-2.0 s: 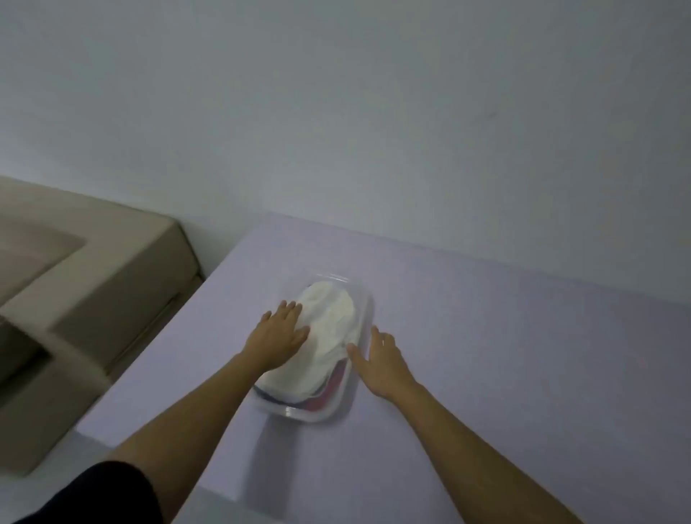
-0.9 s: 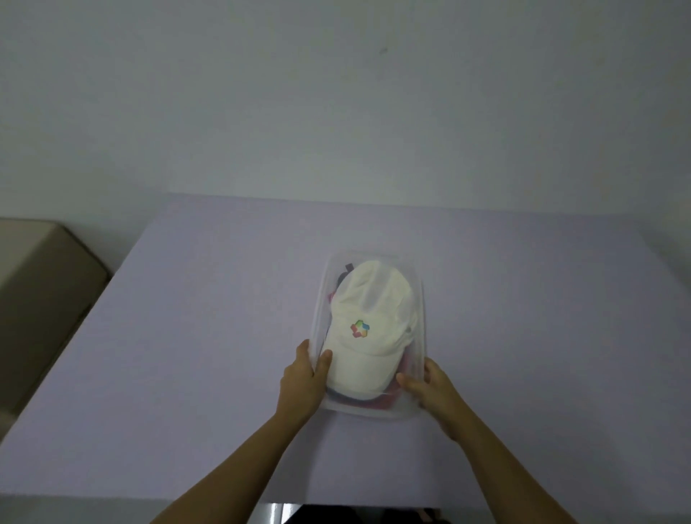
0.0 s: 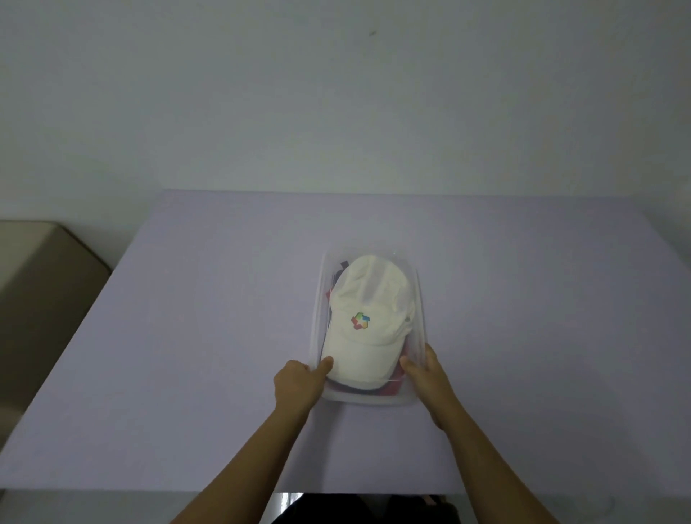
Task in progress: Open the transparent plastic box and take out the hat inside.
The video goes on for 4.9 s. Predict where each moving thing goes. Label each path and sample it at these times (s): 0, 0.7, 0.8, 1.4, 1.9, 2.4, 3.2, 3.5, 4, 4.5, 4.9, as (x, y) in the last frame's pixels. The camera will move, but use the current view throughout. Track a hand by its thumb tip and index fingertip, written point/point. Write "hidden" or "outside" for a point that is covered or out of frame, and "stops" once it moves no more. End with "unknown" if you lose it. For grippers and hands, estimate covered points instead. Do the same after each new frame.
transparent plastic lid: (368, 325) (368, 306) (334, 286) (269, 329) stops
white cap with colorful logo: (368, 321) (368, 321) (368, 321) (368, 321) (368, 321) (368, 320) (369, 317) (369, 316) (388, 289) (465, 292) (449, 264)
left hand: (329, 355)/(312, 381) (321, 341)/(305, 325) (282, 332)/(272, 313) (221, 360)/(214, 346) (227, 371)/(218, 353) (322, 319)/(306, 299) (316, 331)/(306, 311) (317, 330)/(307, 311) (315, 323)/(310, 311) stops
right hand: (402, 354)/(417, 339) (432, 344)/(428, 341) (411, 357)/(432, 340) (413, 379)/(429, 336) (413, 379)/(428, 336) (373, 381)/(364, 325) (370, 393)/(359, 322) (371, 383)/(360, 318) (425, 343)/(412, 290) (507, 338)/(477, 298) (476, 312)/(459, 268)

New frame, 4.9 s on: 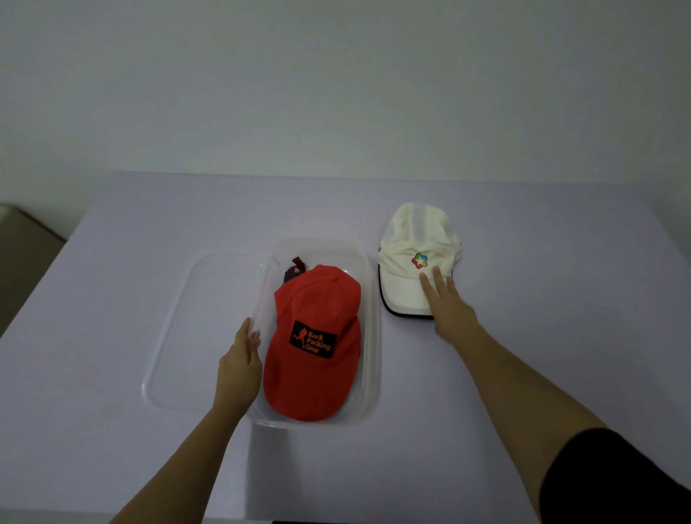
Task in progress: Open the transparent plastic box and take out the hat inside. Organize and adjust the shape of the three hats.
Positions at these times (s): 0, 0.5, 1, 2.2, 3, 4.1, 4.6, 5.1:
red cap with black patch: (313, 340) (316, 332) (320, 315) (550, 365) (576, 352) stops
navy cap with maroon brim: (294, 272) (294, 272) (294, 272) (294, 272) (294, 272) (320, 307) (477, 369) (438, 390)
left hand: (252, 334)/(246, 319) (251, 334)/(247, 319) (250, 322)/(248, 310) (537, 380)/(520, 344) (353, 341)/(338, 309) (246, 297)/(247, 286) (437, 354)/(420, 325) (421, 405)/(398, 382)
right hand: (439, 318)/(423, 269) (303, 413)/(303, 325) (338, 368)/(324, 318) (598, 448)/(585, 382) (390, 386)/(373, 346) (333, 364)/(316, 309) (474, 449)/(497, 403) (494, 461)/(454, 406)

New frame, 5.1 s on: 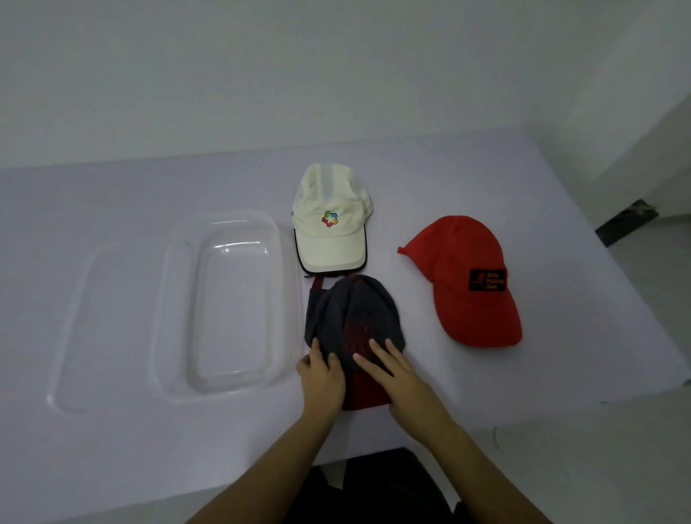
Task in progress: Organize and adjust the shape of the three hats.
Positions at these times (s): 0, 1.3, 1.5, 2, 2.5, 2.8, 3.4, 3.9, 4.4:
navy cap with maroon brim: (355, 338) (356, 315) (355, 307) (357, 292) (351, 285) (362, 279) (367, 277) (369, 218) (370, 196)
left hand: (333, 353)/(314, 338) (373, 381)/(369, 326) (373, 367)/(369, 316) (355, 338)/(346, 297) (336, 329)/(306, 291) (356, 330)/(325, 273) (372, 310)/(339, 267) (351, 257)/(351, 204) (371, 252)/(365, 191)
right hand: (403, 387)/(356, 347) (394, 352)/(387, 312) (396, 343)/(391, 298) (394, 336)/(406, 278) (380, 332)/(383, 270) (387, 325)/(381, 274) (376, 313)/(390, 265) (391, 254)/(387, 198) (399, 245)/(395, 184)

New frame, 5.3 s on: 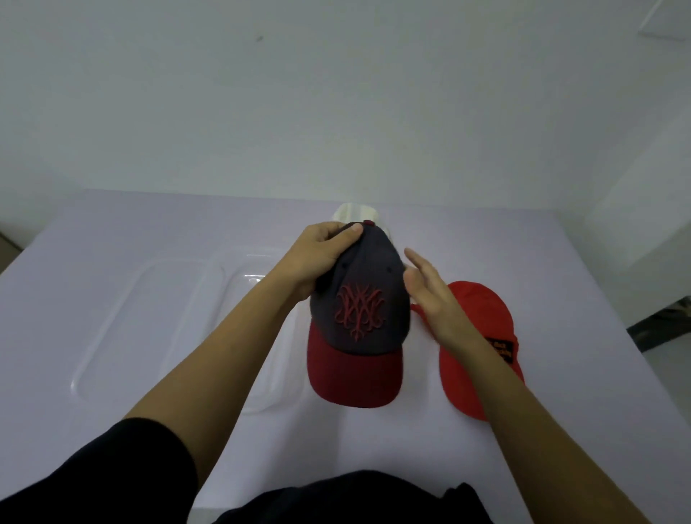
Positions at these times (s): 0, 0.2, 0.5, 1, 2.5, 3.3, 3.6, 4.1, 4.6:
red cap with black patch: (484, 346) (484, 346) (484, 346) (484, 346) (484, 346) (462, 334) (477, 319) (471, 279) (466, 274)
navy cap with maroon brim: (360, 312) (372, 318) (363, 346) stops
left hand: (364, 226)/(371, 239) (370, 229)/(378, 250) (357, 293)/(349, 308) (319, 292)/(321, 297) (338, 285)/(341, 270) (447, 381)/(440, 360) (437, 357)/(448, 315) (462, 320)/(444, 278) (455, 297)/(443, 283)
right hand: (392, 278)/(385, 255) (391, 270)/(378, 262) (372, 310)/(374, 302) (411, 314)/(405, 310) (432, 302)/(430, 286) (481, 398)/(495, 359) (504, 368)/(517, 330) (475, 320)/(494, 288) (488, 320)/(502, 270)

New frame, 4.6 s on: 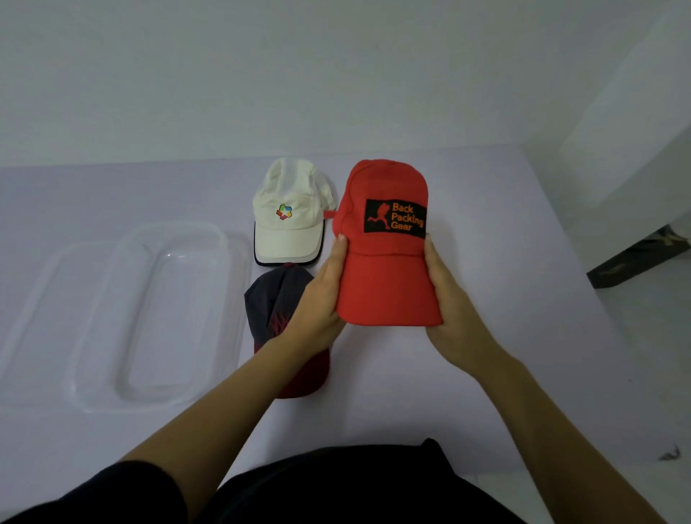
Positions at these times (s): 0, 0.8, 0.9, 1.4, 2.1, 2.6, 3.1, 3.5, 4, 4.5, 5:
red cap with black patch: (385, 240) (363, 251) (362, 252) (350, 271) (378, 295) (360, 311) (340, 323) (330, 325) (338, 330) (383, 329) (391, 326)
left hand: (368, 270)/(362, 252) (357, 294)/(338, 243) (355, 303)/(344, 247) (311, 212)/(316, 206) (355, 190)/(376, 197) (348, 227)/(364, 225) (338, 235)/(350, 232) (335, 233)/(349, 230) (336, 240)/(353, 241) (365, 236)/(370, 252) (353, 259)/(367, 272)
right hand: (405, 293)/(421, 234) (369, 293)/(385, 239) (373, 300)/(381, 248) (379, 328)/(363, 283) (398, 269)/(382, 221) (402, 297)/(389, 275) (409, 328)/(382, 290) (389, 328)/(375, 302) (400, 321)/(373, 284) (408, 257)/(388, 257) (414, 265)/(399, 276)

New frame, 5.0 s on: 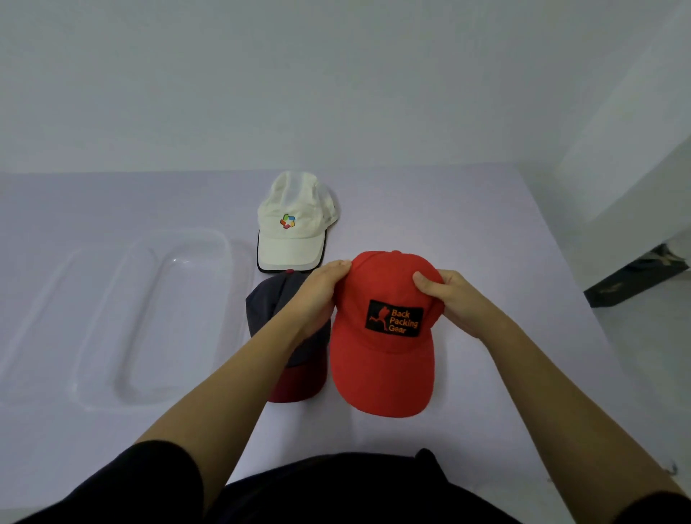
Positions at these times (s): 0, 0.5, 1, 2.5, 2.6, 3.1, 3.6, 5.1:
white cap with colorful logo: (293, 221) (293, 221) (293, 221) (290, 218) (290, 217) (288, 199) (292, 137) (311, 155)
red cap with black patch: (385, 328) (386, 331) (384, 329) (365, 324) stops
left hand: (351, 266)/(364, 279) (348, 288)/(355, 295) (363, 284)/(360, 295) (262, 260)/(273, 231) (266, 263)/(275, 231) (283, 242)/(288, 204) (293, 197)/(283, 151) (288, 161)/(302, 147)
right hand: (409, 273)/(395, 284) (398, 293)/(391, 298) (402, 295)/(408, 305) (303, 277)/(300, 229) (301, 276)/(299, 226) (307, 246)/(305, 200) (322, 184)/(324, 140) (334, 209)/(340, 167)

